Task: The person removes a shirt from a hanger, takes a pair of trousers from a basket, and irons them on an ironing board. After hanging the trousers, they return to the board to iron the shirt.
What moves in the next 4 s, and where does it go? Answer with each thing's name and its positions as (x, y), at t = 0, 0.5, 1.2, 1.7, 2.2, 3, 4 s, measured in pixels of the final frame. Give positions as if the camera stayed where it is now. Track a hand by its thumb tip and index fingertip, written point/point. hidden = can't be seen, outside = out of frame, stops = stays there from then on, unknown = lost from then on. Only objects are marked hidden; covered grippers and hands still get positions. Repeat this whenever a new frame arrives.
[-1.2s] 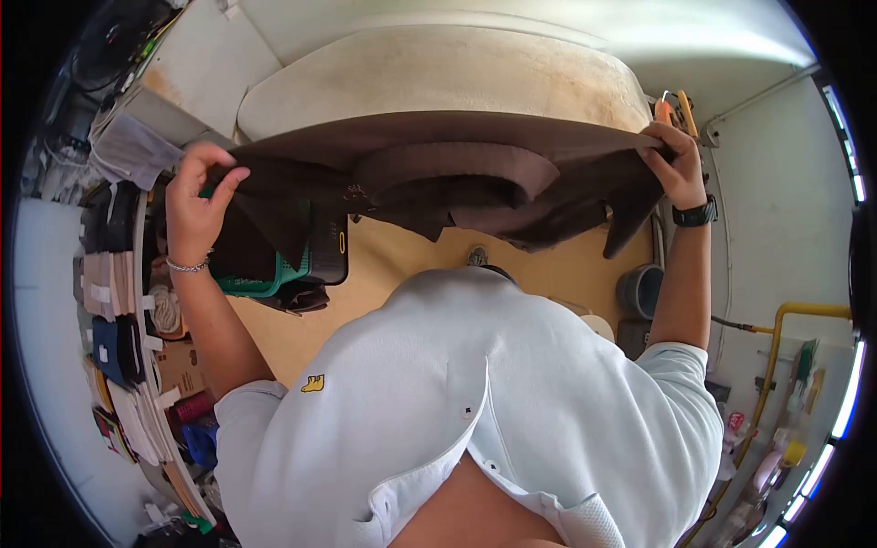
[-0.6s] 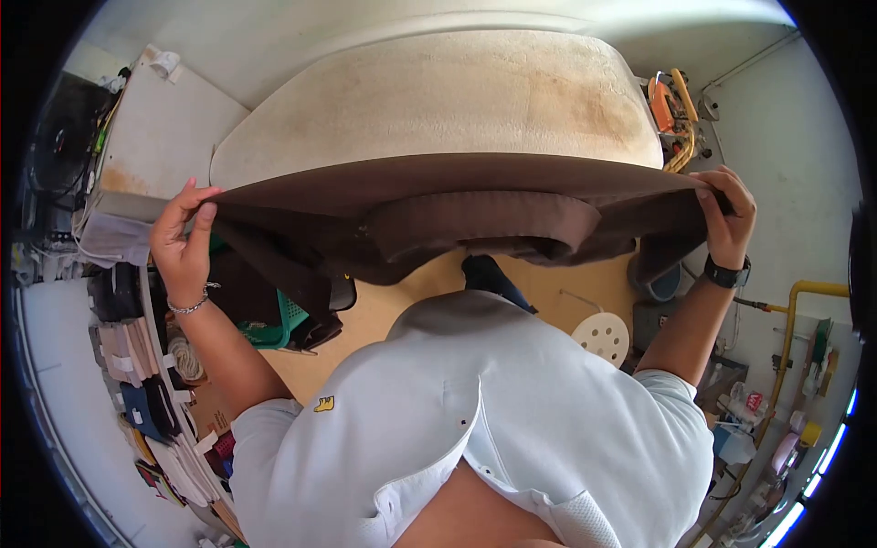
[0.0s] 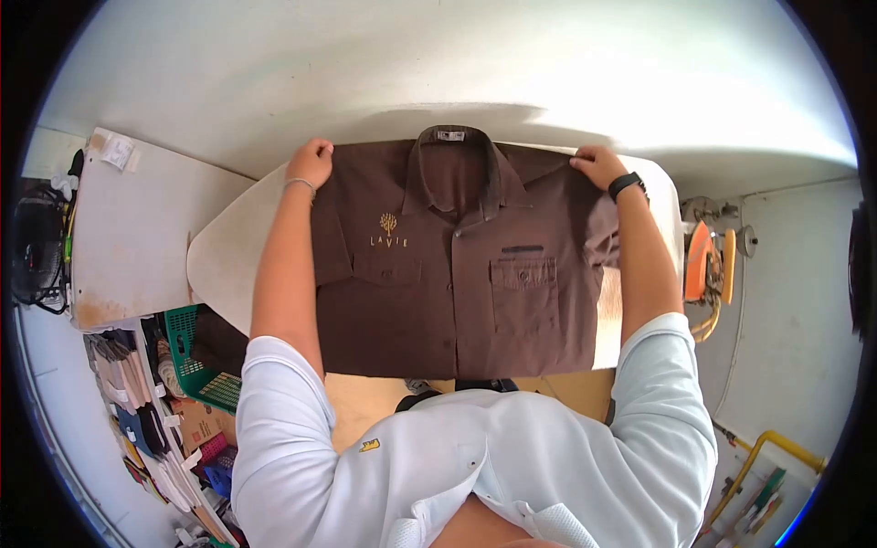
brown short-sleeved shirt: (455, 274) (454, 283) (459, 276) (457, 280) (458, 281) (456, 291) (455, 296)
left hand: (328, 142)/(327, 143) (374, 133)/(359, 136) (442, 133)/(430, 143) (323, 285)/(324, 262) (255, 272)/(250, 268) (324, 351)/(322, 342) (325, 362)/(331, 358)
right hand: (572, 158)/(576, 157) (554, 137)/(569, 137) (470, 147)/(489, 144) (613, 290)/(620, 280) (516, 388)/(518, 384) (469, 374)/(476, 373) (468, 370)/(473, 364)

